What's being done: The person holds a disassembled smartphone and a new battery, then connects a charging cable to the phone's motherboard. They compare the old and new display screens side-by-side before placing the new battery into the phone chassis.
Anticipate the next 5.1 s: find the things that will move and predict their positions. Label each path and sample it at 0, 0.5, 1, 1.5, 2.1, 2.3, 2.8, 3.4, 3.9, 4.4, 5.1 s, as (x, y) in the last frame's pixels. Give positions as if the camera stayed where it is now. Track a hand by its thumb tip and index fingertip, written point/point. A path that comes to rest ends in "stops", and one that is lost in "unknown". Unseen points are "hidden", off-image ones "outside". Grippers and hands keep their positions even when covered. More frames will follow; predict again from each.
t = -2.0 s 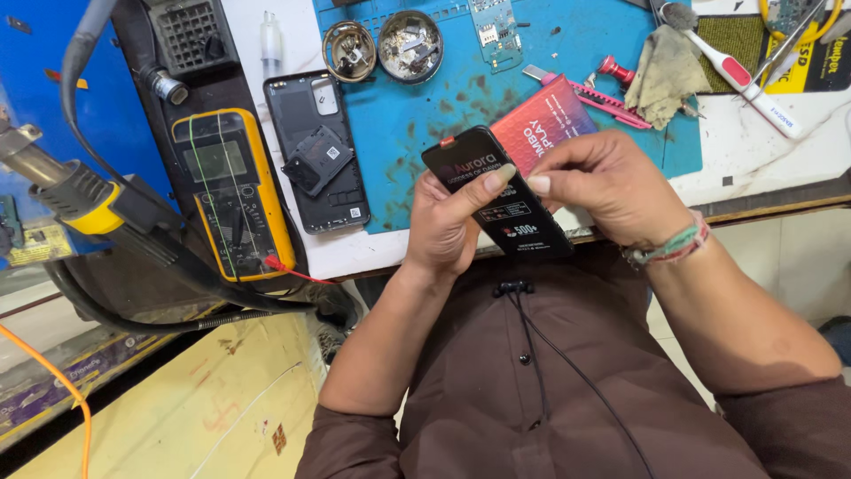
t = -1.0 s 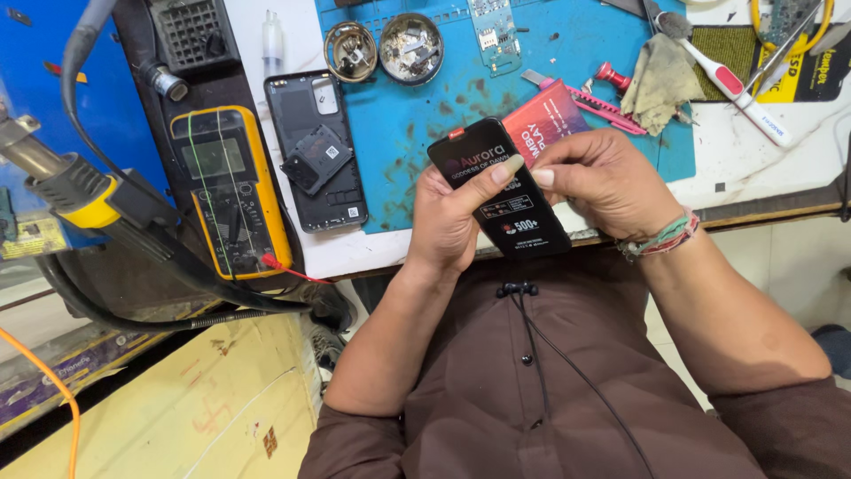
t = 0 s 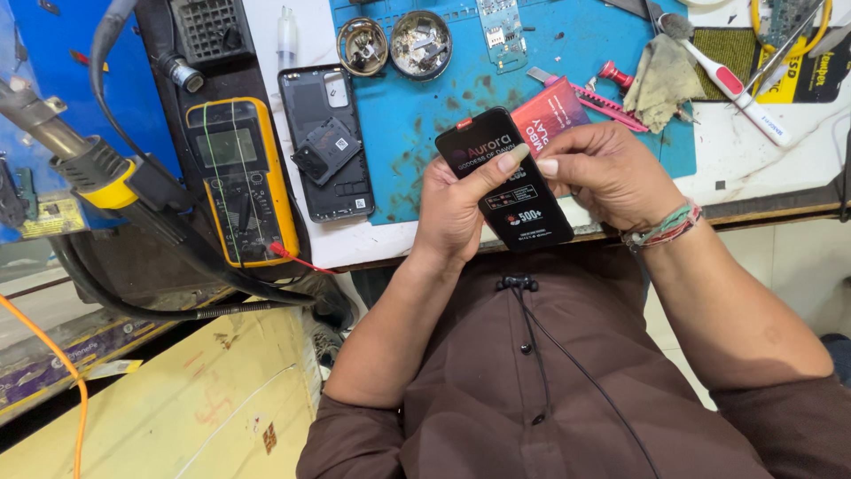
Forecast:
disassembled smartphone with new screen: (504, 182) (504, 180) (501, 182) (473, 176) (469, 173) (479, 169) (535, 206) (534, 217) (529, 223) (528, 230) (541, 125)
red combo display box: (549, 114) (549, 114) (549, 114) (522, 145) (583, 9) hidden hidden hidden hidden hidden hidden
left hand: (512, 160)/(509, 145) (514, 158)/(511, 143) (508, 158)/(507, 142) (457, 148)/(451, 132) (443, 154)/(427, 135) (457, 160)/(440, 140) (487, 222)/(474, 186) (480, 223)/(471, 201) (477, 224)/(477, 204) (482, 239)/(474, 212) (475, 159)/(496, 124)
right hand: (547, 165)/(542, 164) (547, 164)/(541, 163) (545, 163)/(539, 163) (537, 191)/(513, 118) (604, 115)/(638, 31) (550, 230)/(533, 155) (593, 200)/(576, 177) (586, 200)/(580, 189) (577, 212)/(570, 193) (591, 212)/(567, 190) (580, 182)/(574, 165)

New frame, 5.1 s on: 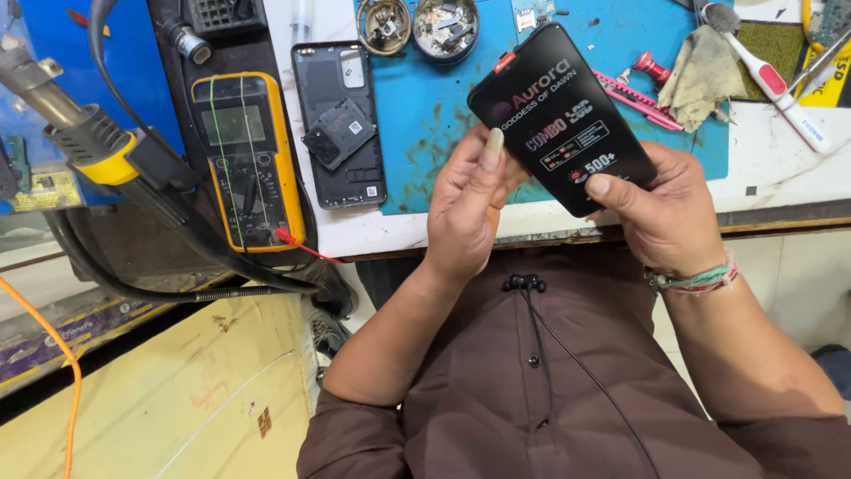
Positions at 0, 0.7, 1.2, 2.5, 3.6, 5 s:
disassembled smartphone with new screen: (561, 120) (488, 182) (516, 213) (530, 213) (538, 232) (548, 233)
left hand: (490, 152)/(515, 116) (431, 165)/(479, 101) (462, 163)/(544, 148) (520, 179)/(566, 170) (549, 253)/(579, 190) (565, 253)/(580, 249)
right hand: (598, 180)/(592, 163) (516, 268)/(545, 195) (543, 198)/(551, 178) (559, 197)/(576, 185) (573, 240)/(579, 222) (579, 218)/(595, 171)

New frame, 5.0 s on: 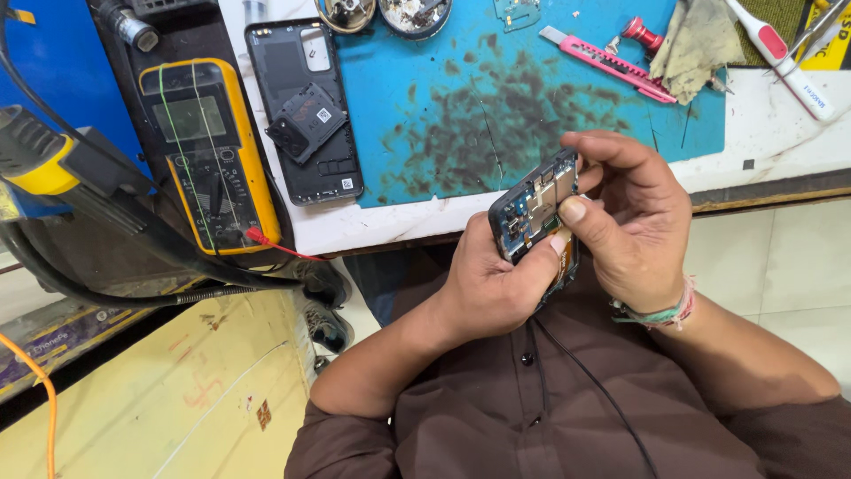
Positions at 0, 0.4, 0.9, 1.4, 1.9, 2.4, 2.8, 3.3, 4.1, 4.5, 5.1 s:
disassembled smartphone with new screen: (539, 224) (537, 225) (537, 214) (530, 217) (528, 235) (527, 235) (519, 240) (518, 235) stops
left hand: (557, 243)/(573, 239) (564, 236)/(584, 185) (559, 235)/(577, 191) (543, 243)/(560, 185) (545, 243)/(563, 183) (545, 241)/(567, 192) (530, 238)/(558, 160) (528, 233)/(545, 170) (532, 233)/(543, 165) (535, 236)/(545, 174) (533, 237)/(543, 175)
right hand: (571, 207)/(587, 154) (565, 203)/(576, 148) (563, 201)/(568, 139) (552, 199)/(567, 140) (551, 209)/(576, 129) (534, 206)/(550, 120) (557, 178)/(563, 87) (551, 202)/(579, 124) (554, 204)/(562, 192) (554, 200)/(566, 182) (565, 192)/(574, 170)

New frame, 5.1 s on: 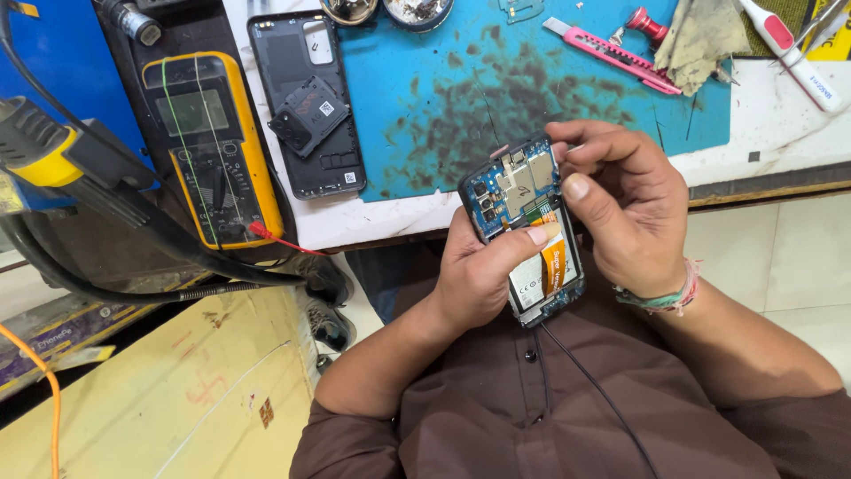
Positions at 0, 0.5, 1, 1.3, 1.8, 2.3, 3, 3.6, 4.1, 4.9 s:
disassembled smartphone with new screen: (525, 226) (526, 225) (476, 183) (507, 176) (502, 155) (493, 146) (488, 141) (495, 140) (490, 138) (539, 201)
white charging cable: hidden hidden hidden hidden hidden hidden (676, 256) (738, 316) (673, 256) (652, 206)
left hand: (539, 230)/(549, 168) (541, 230)/(554, 158) (472, 167)/(478, 96) (529, 207)/(532, 134) (540, 207)/(555, 197) (528, 192)/(546, 178) (541, 188)/(557, 175) (551, 201)/(557, 200) (546, 199)/(553, 198) (565, 288)/(577, 276)
right hand: (571, 185)/(581, 162) (550, 183)/(589, 143) (558, 200)/(543, 153) (583, 198)/(573, 165) (682, 210)/(694, 194) (693, 236)/(705, 223) (698, 210)/(698, 193) (636, 294)/(630, 293) (685, 267)/(678, 272) (657, 238)/(637, 188)

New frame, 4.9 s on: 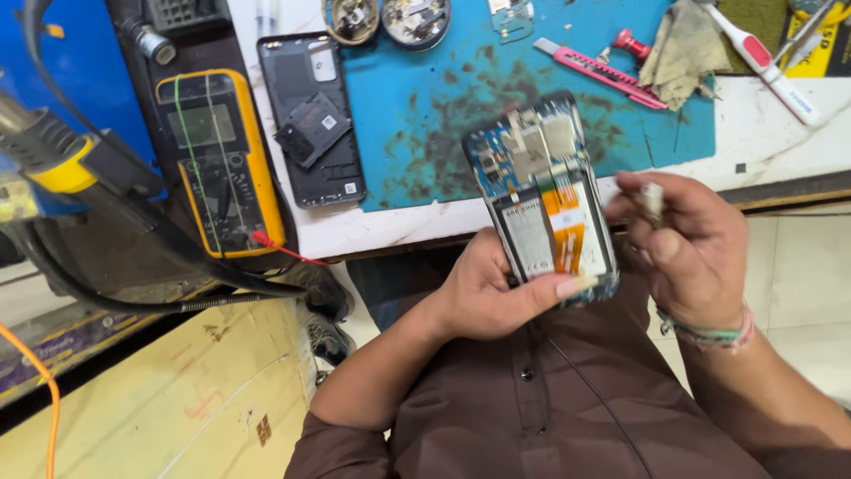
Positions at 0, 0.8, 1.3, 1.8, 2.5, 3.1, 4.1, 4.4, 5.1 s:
disassembled smartphone with new screen: (543, 200) (573, 243) (567, 249) (552, 248) (554, 246) (555, 246) (564, 248) stops
white charging cable: (652, 206) (633, 201) (627, 209) (664, 196) (644, 199) (632, 213) (666, 179) (670, 173) (664, 176)
left hand: (569, 284)/(579, 273) (524, 230)/(550, 209) (517, 233)/(548, 213) (519, 227)/(537, 206) (525, 230)/(535, 205) (525, 232)/(534, 205) (537, 241)/(544, 206) (545, 250)/(551, 211) (548, 246)/(558, 214)
right hand: (656, 236)/(636, 191) (590, 223)/(583, 194) (585, 233)/(578, 198) (646, 210)/(631, 201) (635, 216)/(619, 204) (625, 214)/(621, 199) (614, 210)/(649, 189) (616, 206)/(653, 185) (609, 206)/(649, 193)

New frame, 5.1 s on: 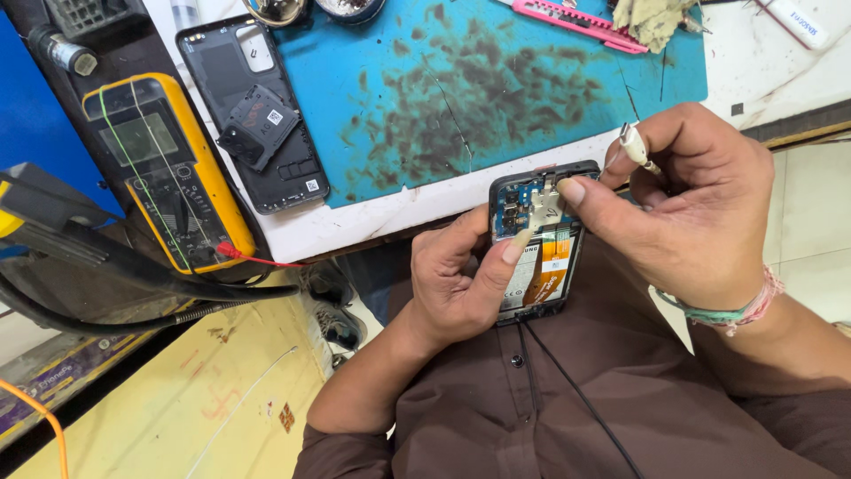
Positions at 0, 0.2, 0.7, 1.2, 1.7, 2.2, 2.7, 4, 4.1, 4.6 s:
disassembled smartphone with new screen: (539, 241) (537, 243) (535, 242) (529, 249) (509, 195) (531, 263) (543, 317) (501, 256) stops
white charging cable: (636, 146) (632, 149) (589, 159) (574, 164) (587, 193) (587, 212) (604, 249) (572, 219) stops
left hand: (516, 241)/(523, 202) (502, 218)/(516, 214) (496, 208)/(503, 224) (476, 229)/(491, 252) (478, 186)/(488, 181) (450, 244)/(512, 155) (478, 332)/(506, 337) (497, 252)/(502, 234) stops
right hand: (578, 188)/(620, 169) (573, 189)/(620, 171) (552, 206)/(565, 176) (544, 211)/(569, 198) (557, 223)/(543, 186) (583, 262)/(540, 249) (592, 287)/(521, 234) (545, 263)/(540, 264) stops

